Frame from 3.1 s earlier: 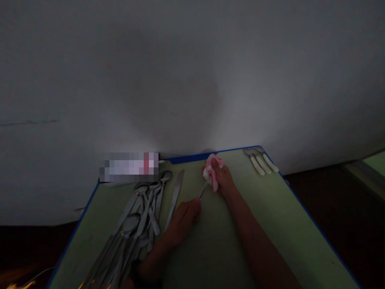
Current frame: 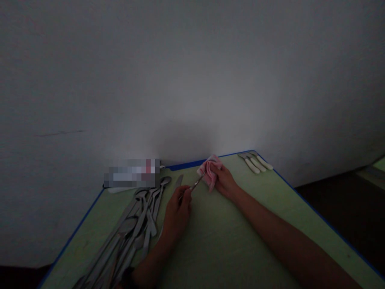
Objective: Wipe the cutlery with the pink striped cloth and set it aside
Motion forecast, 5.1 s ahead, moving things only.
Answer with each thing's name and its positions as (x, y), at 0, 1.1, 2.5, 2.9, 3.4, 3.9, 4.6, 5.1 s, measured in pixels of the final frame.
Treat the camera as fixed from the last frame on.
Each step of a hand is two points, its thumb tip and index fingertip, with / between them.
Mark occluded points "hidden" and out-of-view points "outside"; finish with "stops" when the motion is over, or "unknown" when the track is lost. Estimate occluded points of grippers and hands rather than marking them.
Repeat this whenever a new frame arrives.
pink striped cloth: (209, 171) (214, 173) (211, 178) (215, 170) (203, 184) (215, 171) stops
round metal spoon: (198, 182) (203, 187) (204, 186) (207, 187) (202, 188) (205, 187) stops
left hand: (191, 191)/(192, 191) (199, 198)/(203, 200) (202, 200)/(199, 216) (199, 202)/(194, 222) (202, 200)/(200, 216) (199, 201)/(192, 219) (202, 202)/(197, 222) (202, 202)/(197, 223)
right hand: (210, 165)/(208, 165) (215, 163)/(215, 163) (210, 167)/(206, 174) (216, 162)/(212, 165) (206, 170)/(199, 177) (214, 164)/(212, 162) (224, 162)/(221, 162) (222, 169)/(221, 167)

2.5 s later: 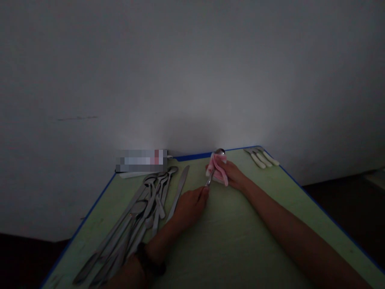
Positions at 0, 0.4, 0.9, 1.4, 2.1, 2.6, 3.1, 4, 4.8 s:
pink striped cloth: (217, 169) (221, 162) (209, 175) (222, 163) stops
right hand: (217, 159)/(212, 165) (223, 154)/(218, 157) (213, 161)/(206, 167) (221, 155)/(219, 155) (231, 155)/(227, 155) (228, 161)/(227, 159) (221, 156)/(220, 156) stops

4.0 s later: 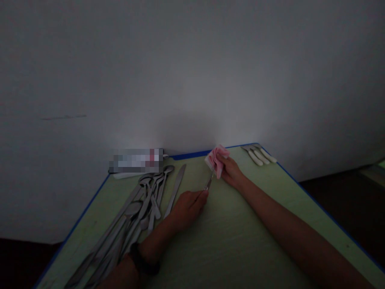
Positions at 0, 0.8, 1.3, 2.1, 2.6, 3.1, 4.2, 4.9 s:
pink striped cloth: (217, 160) (217, 161) (216, 161) (216, 161) (216, 161) (216, 161) (216, 164) (210, 166)

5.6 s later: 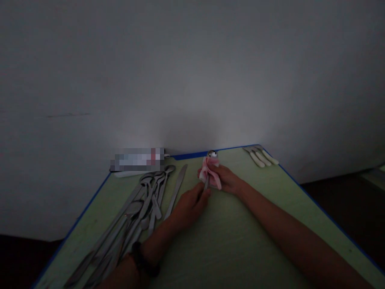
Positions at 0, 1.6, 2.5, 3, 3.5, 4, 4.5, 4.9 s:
pink striped cloth: (210, 172) (222, 160) (223, 160) (211, 164) (206, 156) (205, 150) (198, 158) (200, 163)
round metal spoon: (208, 177) (214, 176) (215, 176) (210, 169) (205, 157) (204, 150) (193, 154) (196, 160)
left hand: (209, 191)/(207, 200) (209, 192)/(212, 183) (211, 193)/(211, 202) (210, 190)/(208, 199) (198, 168)/(196, 172) (184, 155)/(180, 161) (184, 147)/(186, 160) (188, 152)/(186, 171)
right hand: (209, 164)/(204, 168) (226, 150)/(221, 154) (224, 151)/(218, 156) (214, 153)/(206, 161) (203, 143)/(198, 151) (198, 140)/(197, 152) (197, 163)/(196, 166) (199, 169)/(196, 171)

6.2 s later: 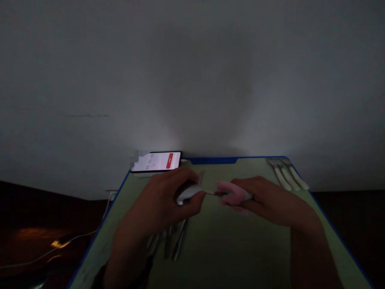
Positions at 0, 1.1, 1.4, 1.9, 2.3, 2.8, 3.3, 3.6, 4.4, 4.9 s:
pink striped cloth: (233, 195) (254, 194) (263, 189) (228, 201) (239, 195) (228, 196) (237, 186) (229, 185) (235, 198) (228, 203)
round metal spoon: (215, 193) (216, 192) (227, 188) (226, 196) (208, 191) (212, 193) (213, 185) (213, 184) (213, 187) (225, 191)
left hand: (202, 194)/(199, 187) (203, 184)/(195, 188) (215, 207)/(207, 181) (217, 191)/(210, 193) (195, 181)/(190, 182) (205, 180)/(196, 185) (201, 176)/(194, 180) (202, 175)/(195, 180) (204, 177)/(198, 181) (217, 180)/(209, 192)
right hand: (232, 206)/(227, 204) (248, 195)/(252, 209) (253, 189)/(257, 202) (221, 207)/(225, 214) (234, 205)/(230, 207) (226, 207)/(225, 210) (233, 197)/(225, 189) (225, 196)/(221, 187) (233, 199)/(228, 196) (221, 198)/(220, 197)

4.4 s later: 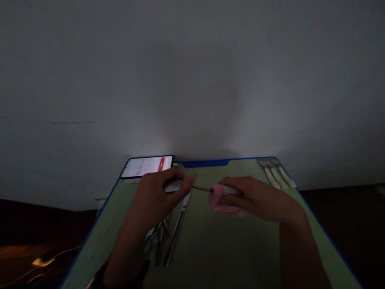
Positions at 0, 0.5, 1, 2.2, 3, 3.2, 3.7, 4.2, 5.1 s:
pink striped cloth: (225, 199) (218, 204) (233, 195) (231, 168) (235, 177) (251, 166) (244, 173) (247, 169) (243, 176)
round metal spoon: (203, 189) (215, 193) (195, 182) (197, 188) (220, 195) (226, 188) (225, 187) (229, 197) (215, 188)
left hand: (193, 180)/(188, 184) (207, 182)/(200, 195) (180, 167)/(176, 182) (196, 201)/(201, 209) (221, 208)/(218, 223) (218, 208)/(214, 221) (215, 206)/(211, 219) (223, 224)/(214, 241) (204, 202)/(200, 214)
right hand: (222, 200)/(219, 198) (210, 199)/(211, 199) (230, 192)/(226, 193) (246, 158)/(239, 151) (237, 180)/(239, 161) (248, 171)/(248, 158) (247, 170)/(244, 160) (256, 158)/(242, 158) (240, 170)/(232, 167)

